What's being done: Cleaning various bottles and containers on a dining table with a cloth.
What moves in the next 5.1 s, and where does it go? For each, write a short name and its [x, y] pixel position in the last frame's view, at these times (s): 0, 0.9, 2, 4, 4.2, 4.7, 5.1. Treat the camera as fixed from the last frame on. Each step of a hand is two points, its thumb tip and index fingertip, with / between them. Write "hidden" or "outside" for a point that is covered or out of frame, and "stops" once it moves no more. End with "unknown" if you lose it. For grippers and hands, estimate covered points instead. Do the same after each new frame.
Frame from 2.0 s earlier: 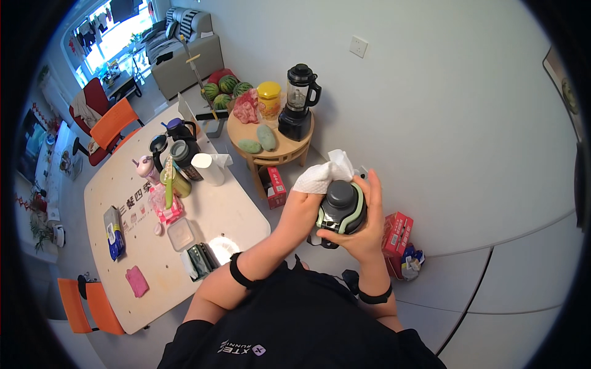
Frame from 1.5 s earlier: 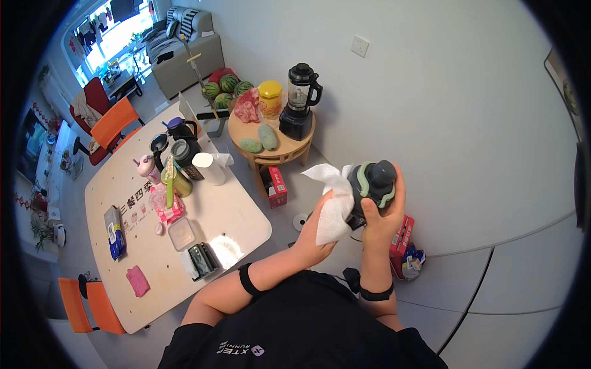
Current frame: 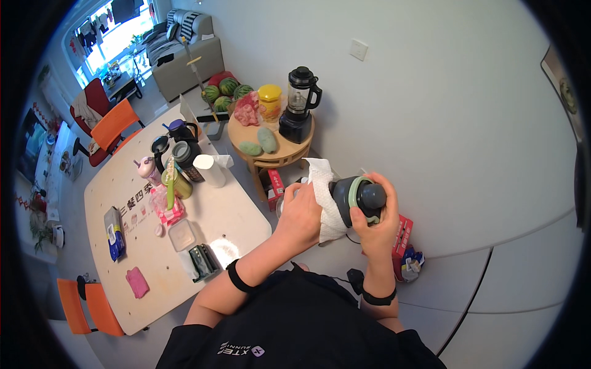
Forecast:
gray water bottle with green handle: [334, 199] [315, 198] [322, 192] [350, 209] [357, 209] [364, 209] [357, 212]
white wiping cloth: [324, 196] [314, 190] [302, 172] [338, 208] [344, 201] [355, 198] [344, 198]
left hand: [335, 220]/[334, 190] [312, 203]/[313, 184] [329, 198]/[323, 149] [340, 236]/[340, 216] [347, 227]/[346, 192] [361, 220]/[356, 186] [342, 195]/[348, 190]
right hand: [347, 209]/[373, 175] [367, 202]/[365, 175] [306, 233]/[328, 187] [409, 190]/[382, 176] [409, 193]/[383, 180] [392, 197]/[373, 179] [389, 189]/[369, 172]

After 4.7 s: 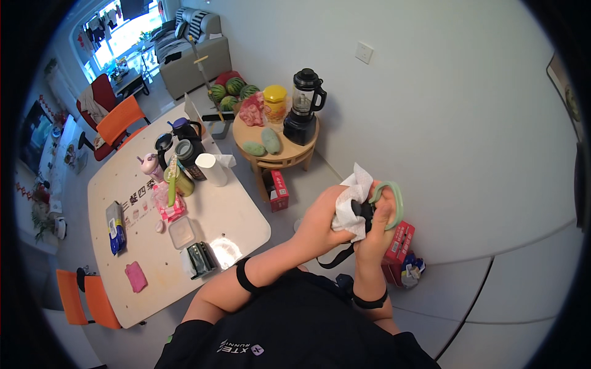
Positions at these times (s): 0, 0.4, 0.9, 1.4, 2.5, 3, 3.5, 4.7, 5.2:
gray water bottle with green handle: [360, 214] [353, 217] [351, 220] [314, 234] [255, 218] [224, 215] [217, 209] [207, 212] [220, 216]
white wiping cloth: [351, 203] [341, 202] [337, 206] [285, 223] [242, 241] [206, 238] [212, 215] [262, 186] [241, 192]
left hand: [357, 225]/[352, 191] [339, 199]/[345, 194] [337, 215]/[337, 198] [274, 207]/[286, 212] [231, 215]/[244, 219] [200, 229]/[204, 235] [227, 222]/[210, 208] [245, 214]/[229, 189] [233, 230]/[213, 209]
right hand: [388, 203]/[371, 184] [386, 195]/[367, 177] [374, 186]/[355, 178] [335, 192]/[317, 191] [285, 179]/[271, 169] [242, 169]/[234, 168] [211, 206]/[211, 181] [269, 191]/[266, 182] [245, 203]/[240, 198]

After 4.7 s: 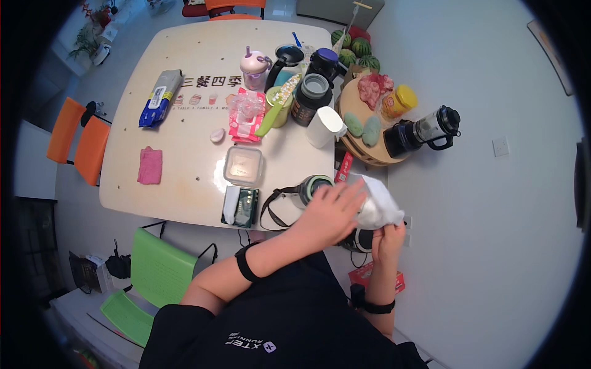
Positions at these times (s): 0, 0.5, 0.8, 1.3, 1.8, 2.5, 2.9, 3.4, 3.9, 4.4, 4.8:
gray water bottle with green handle: [312, 191] [309, 193] [281, 195] [285, 169] [285, 167] [292, 168] [284, 164] [278, 166] stops
white wiping cloth: [377, 204] [330, 169] [319, 162] [293, 163] [285, 224] [314, 215] [314, 170] [317, 202] [315, 196] [317, 139] [308, 170]
white cylindrical tissue dispenser: [326, 126] [326, 126] [326, 126] [326, 126] [326, 126] [326, 126] [326, 126] [325, 125] [315, 135] [316, 202] [315, 199]
left hand: [352, 226]/[360, 194] [310, 213]/[309, 181] [281, 216]/[265, 188] [279, 190]/[270, 158] [283, 182]/[274, 150] [288, 185]/[299, 154] [280, 184]/[282, 145] [338, 142]/[336, 116] [320, 152]/[322, 129] [324, 217]/[322, 193] [323, 210]/[321, 186]
right hand: [380, 215]/[383, 203] [327, 182]/[325, 174] [304, 188]/[303, 166] [286, 196]/[281, 176] [293, 247]/[278, 233] [318, 233]/[306, 217] [308, 198]/[302, 177] [319, 226]/[306, 209] [317, 222]/[307, 203] [312, 161]/[308, 143] [317, 201]/[303, 180]

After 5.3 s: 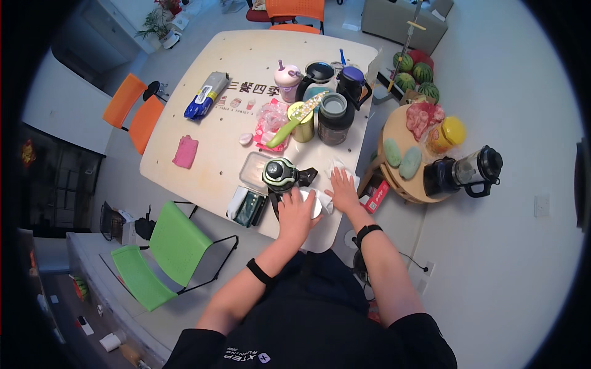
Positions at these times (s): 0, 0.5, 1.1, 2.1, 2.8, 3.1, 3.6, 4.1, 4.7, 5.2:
white wiping cloth: [342, 173] [342, 183] [358, 128] [340, 175] [299, 156] [267, 174] [198, 196] [172, 210] [152, 227] [171, 217]
gray bottle cap with loop handle: [334, 105] [334, 105] [334, 105] [329, 104] [288, 173] [271, 211] [218, 210] [195, 225] hidden hidden
left hand: [317, 218]/[311, 193] [310, 214]/[298, 192] [315, 158]/[309, 142] [331, 123]/[318, 90] [303, 191]/[289, 152] [277, 233]/[276, 178] [207, 227]/[253, 176] [200, 248]/[218, 186] [173, 235]/[178, 193] [199, 230]/[199, 189]
right hand: [327, 192]/[331, 173] [331, 203]/[334, 183] [345, 143]/[349, 129] [336, 187]/[335, 179] [303, 220]/[302, 188] [293, 213]/[287, 185] [216, 235]/[206, 207] [181, 225]/[185, 207] [153, 239]/[158, 211] [170, 224]/[175, 207]

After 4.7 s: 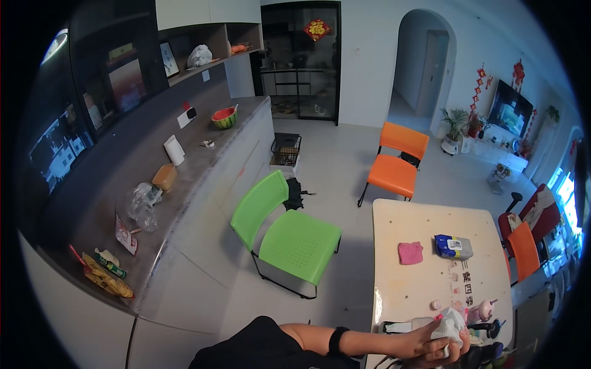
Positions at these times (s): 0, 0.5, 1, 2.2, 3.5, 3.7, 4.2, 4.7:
white wiping cloth: [449, 327] [444, 330] [435, 326] [459, 330] [459, 328] [453, 337] [449, 341] [445, 345]
left hand: [444, 344]/[457, 326] [431, 347]/[443, 325] [425, 344]/[435, 322] [446, 347]/[458, 343] [454, 321]/[464, 328] [447, 318]/[461, 330] [447, 324]/[457, 336] [439, 339]/[448, 347]
right hand: [452, 339]/[460, 329] [447, 336]/[449, 329] [443, 324]/[445, 329] [444, 348]/[460, 337] [443, 347]/[462, 333] [429, 358]/[448, 345] [425, 361]/[443, 349] [422, 365]/[440, 353]

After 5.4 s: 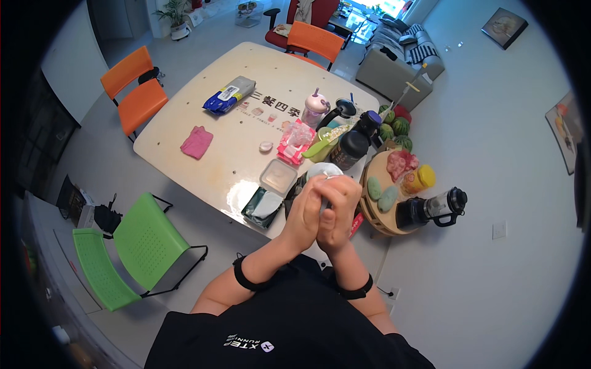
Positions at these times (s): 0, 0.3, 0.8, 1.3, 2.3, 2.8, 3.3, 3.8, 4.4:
white wiping cloth: [323, 173] [343, 186] [348, 195] [381, 194] [319, 158] [324, 171] [317, 178] [324, 203] [310, 190]
gray bottle cap with loop handle: [324, 204] [344, 219] [328, 212] [315, 187] [295, 183] [309, 192] [301, 179] [295, 168] [297, 167]
left hand: [318, 194]/[329, 180] [337, 222]/[341, 190] [309, 194]/[324, 191] [289, 164]/[322, 171] [308, 200]/[295, 162] [321, 204]/[301, 166] [283, 177]/[306, 170] [261, 153]/[299, 152] [274, 162]/[303, 160]
right hand: [324, 207]/[318, 183] [382, 174]/[361, 171] [365, 200]/[355, 186] [415, 181]/[401, 170] [300, 209]/[315, 165] [314, 199]/[325, 160] [291, 224]/[290, 203] [333, 226]/[326, 200] [309, 212]/[311, 195]

